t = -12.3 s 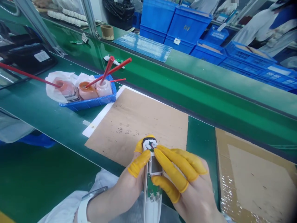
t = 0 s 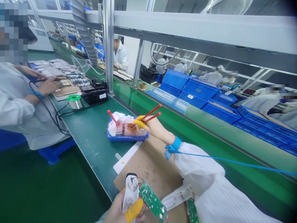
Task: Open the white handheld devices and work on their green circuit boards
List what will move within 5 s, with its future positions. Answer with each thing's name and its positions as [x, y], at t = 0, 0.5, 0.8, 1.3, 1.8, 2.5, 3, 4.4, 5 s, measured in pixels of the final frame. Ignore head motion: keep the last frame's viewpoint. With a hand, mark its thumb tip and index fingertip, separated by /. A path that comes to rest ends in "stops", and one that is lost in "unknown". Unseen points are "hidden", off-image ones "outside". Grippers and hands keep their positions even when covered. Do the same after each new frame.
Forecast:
white handheld device: [131, 198] [136, 204] [137, 205] [135, 207] outside outside outside outside outside
green circuit board: [153, 201] [159, 209] [161, 212] [159, 204] outside outside outside outside outside
long red applicator stick: [148, 115] [158, 129] [150, 117] [151, 132] [156, 130] stops
long red applicator stick: [151, 118] [166, 134] [155, 119] [155, 136] [169, 135] stops
left hand: [143, 203]/[140, 193] [145, 212]/[142, 196] [152, 218]/[144, 200] [150, 205]/[142, 193] [170, 200]/[175, 212] outside [173, 211]/outside [191, 206]/[188, 208] outside/[191, 220]
right hand: [134, 123]/[133, 124] [147, 128]/[144, 126] [140, 121]/[140, 124] [144, 134]/[141, 131] [189, 210]/[174, 210] outside outside outside outside

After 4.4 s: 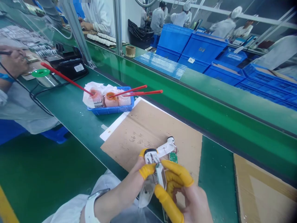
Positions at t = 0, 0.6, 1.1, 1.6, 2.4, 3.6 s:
white handheld device: [149, 177] [154, 181] [155, 182] [153, 181] [149, 191] [172, 168]
green circuit board: [161, 183] [170, 194] hidden hidden [150, 194] [174, 171]
left hand: [157, 155]/[161, 157] [160, 195]/[162, 166] [158, 179]/[172, 174] [146, 173]/[156, 158] [152, 152]/[163, 151] [175, 162]/[172, 151]
right hand: [157, 197]/[161, 178] [173, 203]/[172, 175] unknown

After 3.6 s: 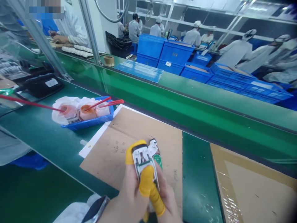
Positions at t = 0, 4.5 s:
white handheld device: [153, 149] [151, 187]
left hand: [148, 167]/[148, 155] [144, 178]/[162, 176]

